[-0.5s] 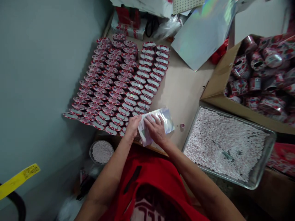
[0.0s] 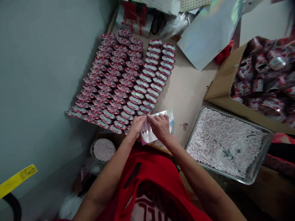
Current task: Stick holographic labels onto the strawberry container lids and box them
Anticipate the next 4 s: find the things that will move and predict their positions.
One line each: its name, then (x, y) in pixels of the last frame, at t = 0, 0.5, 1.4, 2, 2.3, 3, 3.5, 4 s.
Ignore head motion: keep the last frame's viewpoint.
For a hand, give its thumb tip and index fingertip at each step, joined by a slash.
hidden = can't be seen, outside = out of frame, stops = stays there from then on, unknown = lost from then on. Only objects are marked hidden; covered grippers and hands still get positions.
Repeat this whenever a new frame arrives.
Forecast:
small holographic label sheet: (158, 126) (164, 126) (163, 120) stops
holographic label strip: hidden (145, 130) (124, 118) (109, 110) (111, 110) (110, 110) (112, 110) (108, 109)
left hand: (149, 116)/(149, 118) (146, 115)/(147, 116) (123, 116)/(122, 116) (108, 110)/(105, 105) (108, 109)/(105, 102) (108, 107)/(107, 102) (108, 108)/(107, 102) (105, 108)/(103, 108)
right hand: (149, 121)/(147, 116) (147, 129)/(149, 132) (124, 116)/(129, 119) (112, 111)/(114, 113) (113, 110)/(116, 112) (114, 110)/(116, 113) (115, 111)/(117, 114) (117, 109)/(122, 112)

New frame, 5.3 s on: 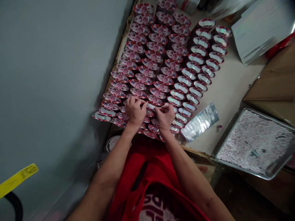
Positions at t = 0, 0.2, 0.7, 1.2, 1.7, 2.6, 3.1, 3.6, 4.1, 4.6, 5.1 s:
small holographic label sheet: (200, 122) (200, 122) (200, 122) (200, 122) (202, 126) (206, 129) stops
holographic label strip: hidden hidden hidden hidden hidden hidden (222, 131) (202, 124) (199, 128) (210, 132) (214, 134)
left hand: (147, 103)/(145, 104) (147, 103)/(145, 104) (146, 102)/(145, 104) (156, 98)/(147, 99) (200, 127)/(201, 120) (199, 125)/(197, 125) (207, 120)/(206, 126) (205, 131)/(200, 123) (193, 122)/(199, 125) (202, 136)/(200, 137) (215, 142)/(209, 140)
right hand: (157, 107)/(163, 108) (157, 107)/(162, 108) (155, 106)/(161, 105) (168, 111)/(167, 107) (205, 115)/(201, 117) (214, 132)/(208, 131) (238, 131)/(228, 133) (211, 125)/(204, 125) (209, 127)/(205, 129) (216, 128)/(210, 129) (220, 128)/(215, 128)

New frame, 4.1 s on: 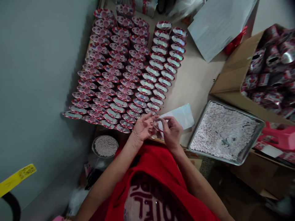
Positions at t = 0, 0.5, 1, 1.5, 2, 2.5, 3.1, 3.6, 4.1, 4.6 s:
holographic label strip: (157, 120) (166, 123) (170, 124) (175, 124) (178, 115) (170, 120) (151, 117) (121, 97) stops
small holographic sticker scrap: hidden hidden hidden (170, 130) (148, 105) (153, 101) (134, 102) (100, 76) (109, 79) (106, 76)
left hand: (153, 115)/(159, 117) (161, 127)/(162, 129) (170, 131)/(168, 130) (174, 131)/(171, 134) (165, 120)/(150, 106) (165, 118)/(151, 101) (146, 113)/(134, 101) (115, 96)/(104, 81) (117, 94)/(112, 79) (117, 92)/(110, 78)
right hand: (162, 118)/(162, 120) (169, 118)/(168, 120) (172, 118)/(172, 119) (179, 118)/(178, 120) (185, 117)/(185, 120) (176, 121)/(176, 124) (157, 116)/(157, 118) (126, 97)/(127, 101) (128, 97)/(128, 99) (128, 98)/(135, 96)

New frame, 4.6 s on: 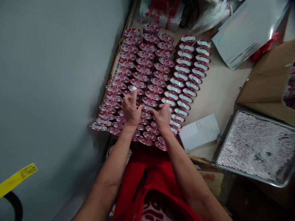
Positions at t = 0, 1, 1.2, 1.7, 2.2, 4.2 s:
holographic label strip: (147, 109) (143, 112) (145, 114) (150, 110) (151, 110) (151, 103)
left hand: (142, 104)/(137, 91) (139, 110)/(140, 113) (140, 109)/(141, 110) (138, 104)/(144, 109) (148, 107)/(146, 109) (142, 98)/(139, 97)
right hand: (152, 109)/(159, 107) (148, 112)/(149, 113) (149, 114)/(149, 116) (159, 113)/(158, 115) (158, 112)/(157, 114) (199, 126)/(198, 125)

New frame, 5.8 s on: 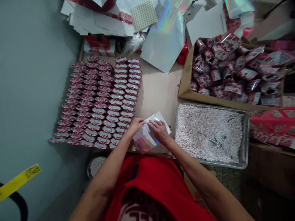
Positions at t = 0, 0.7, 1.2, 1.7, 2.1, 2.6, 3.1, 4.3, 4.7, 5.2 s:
holographic label strip: hidden (141, 116) (127, 114) (97, 107) (98, 106) (99, 106) (99, 106) (92, 103) (98, 99) (98, 99)
left hand: (146, 123)/(147, 125) (134, 112)/(141, 116) (123, 112)/(125, 115) (94, 106)/(94, 108) (96, 104)/(96, 105) (95, 104)/(96, 106) (95, 104)/(95, 106) (91, 103)/(93, 106) (96, 99)/(96, 100) (96, 99)/(95, 100)
right hand: (151, 128)/(148, 124) (145, 117)/(149, 121) (128, 113)/(135, 116) (104, 107)/(107, 110) (104, 106)/(107, 109) (105, 106)/(107, 109) (105, 105)/(107, 109) (98, 99)/(108, 99) (105, 99)/(108, 98) (106, 99)/(109, 97)

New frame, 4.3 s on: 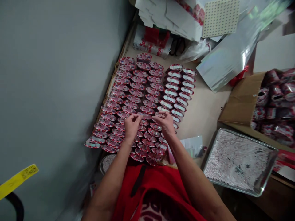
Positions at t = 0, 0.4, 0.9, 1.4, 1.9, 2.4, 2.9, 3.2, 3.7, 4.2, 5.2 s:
small holographic label sheet: (190, 148) (190, 148) (190, 148) (190, 148) (190, 150) (185, 156) (188, 154) (189, 152) stops
holographic label strip: (146, 116) (147, 109) (147, 109) (152, 112) stops
holographic label strip: hidden hidden hidden hidden hidden hidden (197, 151) (212, 158) (199, 139) (188, 132) (150, 104)
left hand: (143, 115)/(142, 117) (142, 107)/(141, 108) (142, 107)/(139, 108) (149, 104)/(142, 103) (189, 141)/(188, 139) (190, 146)/(187, 147) (188, 145)/(188, 146) (194, 141)/(192, 137) (192, 131)/(186, 133) (182, 124)/(179, 127) (145, 101)/(144, 102)
right hand: (154, 114)/(158, 113) (153, 110)/(157, 110) (153, 110)/(156, 108) (164, 116)/(166, 117) (202, 153)/(199, 147) (194, 148)/(189, 141) (199, 156)/(195, 152) (219, 161)/(215, 160) (210, 144)/(205, 143) (195, 134)/(193, 135) (156, 104)/(155, 106)

